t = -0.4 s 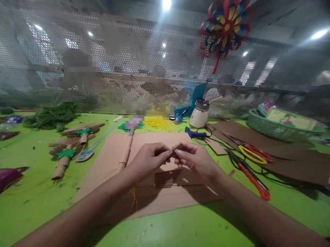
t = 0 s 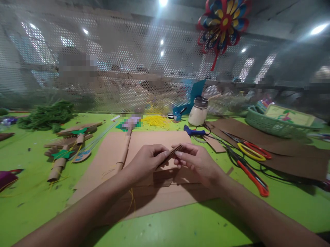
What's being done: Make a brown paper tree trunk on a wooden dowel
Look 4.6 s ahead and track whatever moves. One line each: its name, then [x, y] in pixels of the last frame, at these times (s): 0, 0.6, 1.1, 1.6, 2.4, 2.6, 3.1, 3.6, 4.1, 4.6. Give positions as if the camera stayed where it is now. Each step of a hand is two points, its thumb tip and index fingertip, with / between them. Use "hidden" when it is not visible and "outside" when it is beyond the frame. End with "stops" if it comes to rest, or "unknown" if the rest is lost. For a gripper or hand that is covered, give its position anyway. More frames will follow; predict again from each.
left hand: [171, 154]/[171, 162] [171, 154]/[172, 162] [178, 163]/[175, 162] [175, 161]/[175, 154] [171, 154]/[173, 153] [169, 152]/[171, 150] [166, 150]/[169, 147] [166, 151]/[173, 149] [172, 147]/[166, 135] [173, 150]/[175, 152]
right hand: [175, 154]/[173, 149] [176, 153]/[174, 145] [177, 153]/[178, 140] [178, 156]/[176, 157] [181, 155]/[177, 152] [183, 152]/[180, 151] [188, 150]/[185, 151] [188, 149]/[185, 145] [184, 149]/[184, 149] [181, 151]/[179, 155]

